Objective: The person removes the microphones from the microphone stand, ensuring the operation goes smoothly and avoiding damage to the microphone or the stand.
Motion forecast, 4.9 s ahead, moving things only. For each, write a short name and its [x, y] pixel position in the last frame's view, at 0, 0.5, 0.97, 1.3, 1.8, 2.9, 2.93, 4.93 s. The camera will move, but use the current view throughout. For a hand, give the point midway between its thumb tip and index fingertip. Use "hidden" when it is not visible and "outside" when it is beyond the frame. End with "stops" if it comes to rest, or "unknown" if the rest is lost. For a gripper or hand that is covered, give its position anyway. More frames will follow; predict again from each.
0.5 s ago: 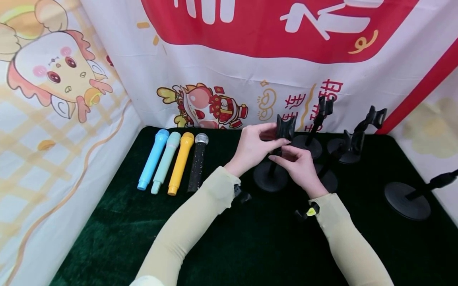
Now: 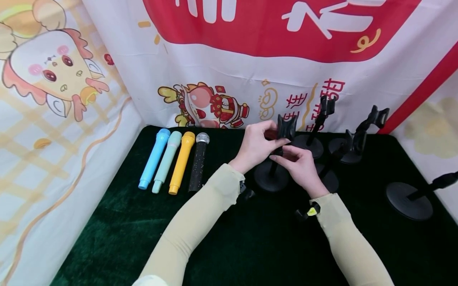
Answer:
black microphone stand: [278, 155] [279, 156] [277, 157] [277, 158] [277, 159] [322, 176] [325, 176] [406, 139]
left hand: [282, 136] [283, 137] [281, 141] [280, 144] [281, 145] [256, 159] [255, 159] [254, 166]
right hand: [270, 152] [269, 155] [268, 157] [268, 160] [266, 164] [306, 182] [309, 182] [390, 142]

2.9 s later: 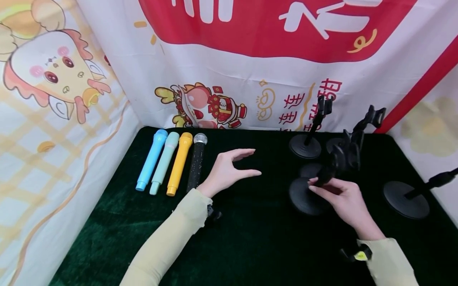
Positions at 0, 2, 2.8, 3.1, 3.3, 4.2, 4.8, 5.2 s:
black microphone stand: [323, 176] [403, 138] stops
right hand: [307, 183] [386, 142] [390, 148] [387, 160] [391, 166] [438, 183] [425, 174] [420, 176]

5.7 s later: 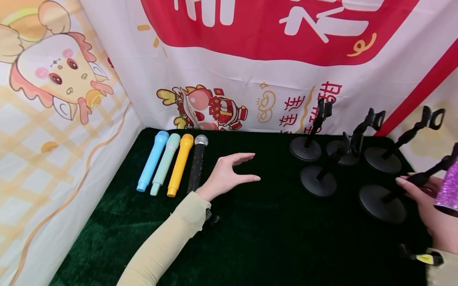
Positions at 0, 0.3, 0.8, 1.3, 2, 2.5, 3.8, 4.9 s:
black microphone stand: [414, 182] [404, 178] [382, 177] [343, 171] [292, 157] [282, 151] stops
purple glitter microphone: [451, 184] [451, 165] [441, 145] [389, 140] [311, 133] [296, 126] [292, 128] [292, 121]
left hand: [253, 165] [253, 164] [252, 163] [251, 161] [249, 160] [248, 159] [283, 117] [287, 108]
right hand: [398, 176] [389, 173] [366, 174] [330, 170] [280, 156] [271, 150] stops

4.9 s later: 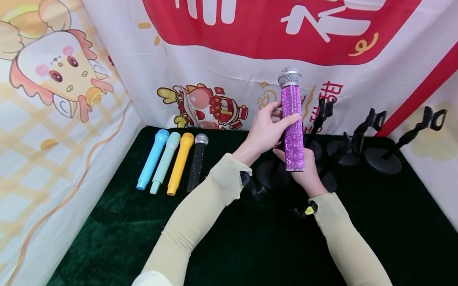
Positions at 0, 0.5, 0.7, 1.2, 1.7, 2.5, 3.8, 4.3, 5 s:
purple glitter microphone: [293, 121] [292, 111] [291, 107] [292, 117] [292, 119] [294, 108] [292, 86] [294, 76] [280, 55]
left hand: [287, 108] [288, 100] [287, 97] [287, 107] [287, 118] [288, 110] [287, 87] [288, 78] [275, 60]

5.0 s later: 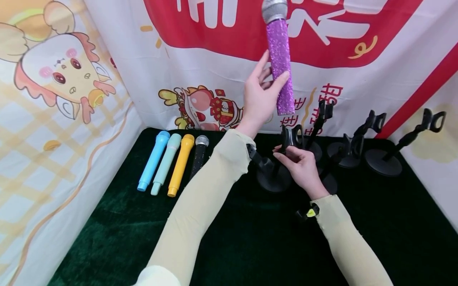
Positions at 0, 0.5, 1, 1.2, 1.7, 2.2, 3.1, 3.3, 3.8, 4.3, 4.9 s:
purple glitter microphone: [280, 57] [260, 59] [255, 73] [251, 84] [242, 106] [235, 127] [220, 155] [219, 159] [213, 164] [214, 166] [216, 167]
left hand: [275, 62] [257, 64] [251, 78] [247, 88] [237, 108] [231, 127] [217, 153] [215, 157] [211, 161] [212, 164] [214, 161]

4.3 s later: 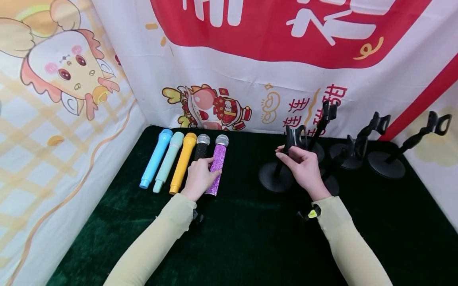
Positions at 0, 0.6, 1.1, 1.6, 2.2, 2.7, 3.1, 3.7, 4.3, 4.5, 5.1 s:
left hand: [215, 163] [216, 160] [239, 141] [258, 141] [283, 137] [286, 134] [286, 137] [287, 138] [286, 139] [286, 140] [284, 145]
right hand: [274, 151] [275, 152] [275, 151] [273, 152] [274, 154] [272, 159] [272, 159] [272, 159] [271, 159] [272, 160] [271, 164]

